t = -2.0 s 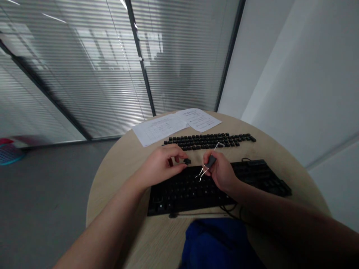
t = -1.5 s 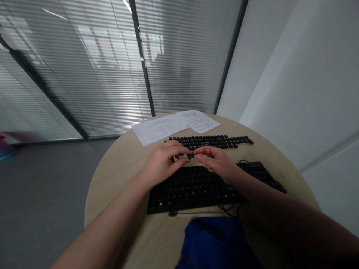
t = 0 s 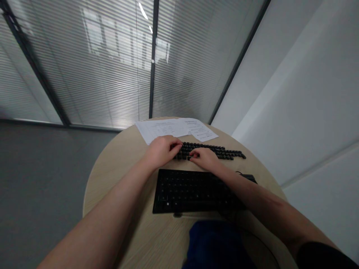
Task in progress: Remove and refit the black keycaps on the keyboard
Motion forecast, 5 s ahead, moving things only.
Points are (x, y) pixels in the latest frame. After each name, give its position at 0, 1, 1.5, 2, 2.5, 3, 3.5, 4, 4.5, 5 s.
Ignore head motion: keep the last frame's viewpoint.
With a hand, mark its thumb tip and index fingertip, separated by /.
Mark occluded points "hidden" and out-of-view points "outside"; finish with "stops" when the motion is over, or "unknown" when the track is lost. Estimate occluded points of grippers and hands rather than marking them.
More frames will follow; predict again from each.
wire keycap puller with dark handle: hidden (230, 152) (221, 175) (211, 179) (211, 180) (211, 186) (213, 185) (218, 173) (217, 170) (221, 171)
black keycap: hidden hidden hidden hidden hidden hidden hidden (206, 184) (209, 178) (206, 172)
left hand: (179, 146)/(181, 147) (180, 149)/(182, 151) (193, 176)/(193, 174) (192, 184)/(195, 176) (192, 184)/(195, 176) (192, 184)/(195, 176) (192, 182)/(195, 176) (194, 182)/(197, 176) (205, 182)/(208, 180) (205, 175)/(204, 174)
right hand: (190, 159)/(189, 156) (231, 136)/(218, 148) (220, 176)/(215, 177) (204, 177)/(207, 184) (204, 182)/(205, 188) (201, 195)/(204, 196) (203, 191)/(206, 194) (217, 166)/(213, 176) (221, 160)/(214, 169) (223, 160)/(217, 173)

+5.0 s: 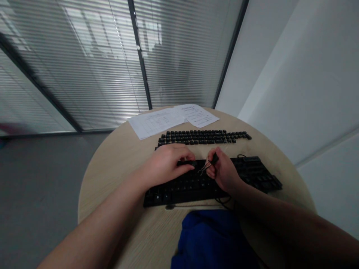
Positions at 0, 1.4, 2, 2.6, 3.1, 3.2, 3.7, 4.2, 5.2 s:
wire keycap puller with dark handle: (214, 159) hidden hidden hidden hidden hidden (222, 141) (212, 165) (210, 169)
black keycap: (193, 163) (194, 151) (189, 146) stops
left hand: (194, 166)/(193, 164) (171, 157)/(171, 158) (171, 166)/(165, 166) (173, 164)/(163, 164) (174, 164)/(164, 164) (174, 164)/(164, 164) (174, 165)/(164, 165) (179, 169)/(170, 169) (183, 179)/(176, 175)
right hand: (215, 146)/(211, 161) (196, 153)/(195, 151) (190, 149)/(191, 147) (190, 149)/(189, 147) (189, 149)/(189, 147) (189, 148)/(189, 147) (221, 123)/(209, 139) (209, 168)/(205, 166) (201, 176)/(205, 180)

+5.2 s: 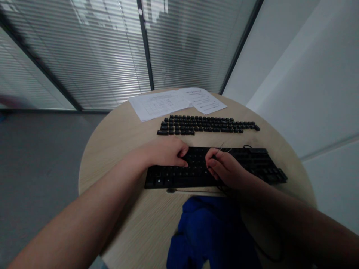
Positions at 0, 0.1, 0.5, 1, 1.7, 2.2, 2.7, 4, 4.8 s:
wire keycap puller with dark handle: (214, 157) (213, 160) (211, 165) (215, 162) (220, 149) (218, 150) (226, 151) (221, 146) hidden
black keycap: hidden hidden hidden hidden (204, 160) (205, 163) (203, 156) (209, 146) (196, 133)
left hand: (185, 164)/(177, 160) (185, 164)/(177, 160) (184, 164)/(177, 160) (185, 165)/(177, 160) (199, 161)/(204, 157) (200, 163)/(204, 165) (198, 156)/(199, 157) (189, 145)/(186, 146) (178, 152)/(170, 152)
right hand: (205, 163)/(208, 167) (203, 166)/(207, 169) (200, 172)/(205, 174) (204, 168)/(208, 170) (222, 136)/(217, 148) (222, 136)/(215, 150) (225, 135)/(221, 152) (208, 151)/(207, 149) (198, 135)/(199, 133)

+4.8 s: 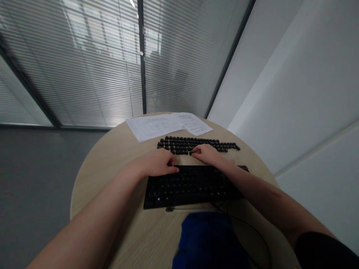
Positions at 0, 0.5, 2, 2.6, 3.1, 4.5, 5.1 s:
wire keycap puller with dark handle: hidden hidden (214, 174) (213, 176) (213, 182) (217, 168) (216, 169)
left hand: (177, 170)/(169, 171) (177, 171)/(168, 171) (184, 180)/(176, 179) (184, 183)/(176, 179) (183, 182)/(176, 179) (202, 181)/(203, 184) (199, 186)/(204, 188)
right hand: (192, 155)/(192, 153) (192, 154)/(192, 153) (212, 164)/(211, 175) (207, 174)/(209, 184) (205, 186)/(210, 191) (222, 155)/(214, 168) (218, 156)/(212, 172)

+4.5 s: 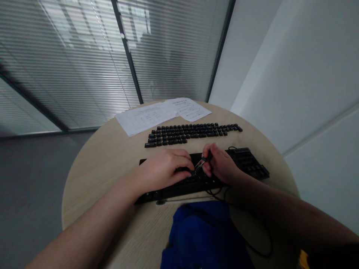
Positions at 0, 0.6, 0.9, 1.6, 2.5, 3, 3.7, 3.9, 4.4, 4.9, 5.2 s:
wire keycap puller with dark handle: (208, 157) (207, 158) (212, 157) (212, 157) (212, 148) hidden hidden hidden (231, 136) (215, 157) (208, 160)
black keycap: (193, 173) (194, 177) (194, 175) (193, 159) (199, 150) (190, 142) stops
left hand: (190, 173)/(193, 175) (188, 179)/(194, 180) (186, 175)/(192, 176) (188, 161)/(191, 161) (180, 162)/(181, 163) (172, 166)/(173, 168) (174, 167)/(173, 168) (174, 167)/(173, 168) (173, 166)/(173, 167) (175, 166)/(173, 167) (176, 166)/(172, 167)
right hand: (211, 142)/(205, 157) (208, 143)/(204, 161) (211, 140)/(208, 159) (198, 160)/(196, 159) (201, 153)/(201, 151) (192, 143)/(192, 141) (191, 142)/(192, 141) (191, 143)/(192, 141) (226, 123)/(213, 132) (210, 162)/(209, 162) (206, 149)/(205, 161)

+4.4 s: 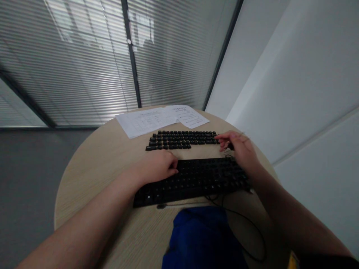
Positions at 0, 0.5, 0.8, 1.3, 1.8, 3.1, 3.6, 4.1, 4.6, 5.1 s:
wire keycap puller with dark handle: (230, 144) (216, 163) (209, 165) (210, 167) (211, 170) (213, 173) (216, 162) (215, 160) (212, 162) (219, 159)
black keycap: hidden hidden hidden hidden hidden hidden (203, 176) (200, 175) (201, 180) (196, 170)
left hand: (174, 170)/(173, 171) (176, 170)/(173, 171) (177, 170)/(173, 171) (176, 171)/(174, 171) (176, 172)/(174, 171) (176, 171)/(174, 171) (186, 171)/(190, 168) (198, 177)/(202, 176) (200, 181)/(200, 184) (194, 171)/(196, 171)
right hand: (226, 132)/(213, 139) (212, 167)/(210, 167) (208, 155)/(205, 167) (209, 156)/(207, 168) (208, 166)/(208, 176) (211, 171)/(209, 180) (220, 152)/(212, 164) (221, 146)/(211, 160) (215, 148)/(208, 165) (219, 143)/(214, 162)

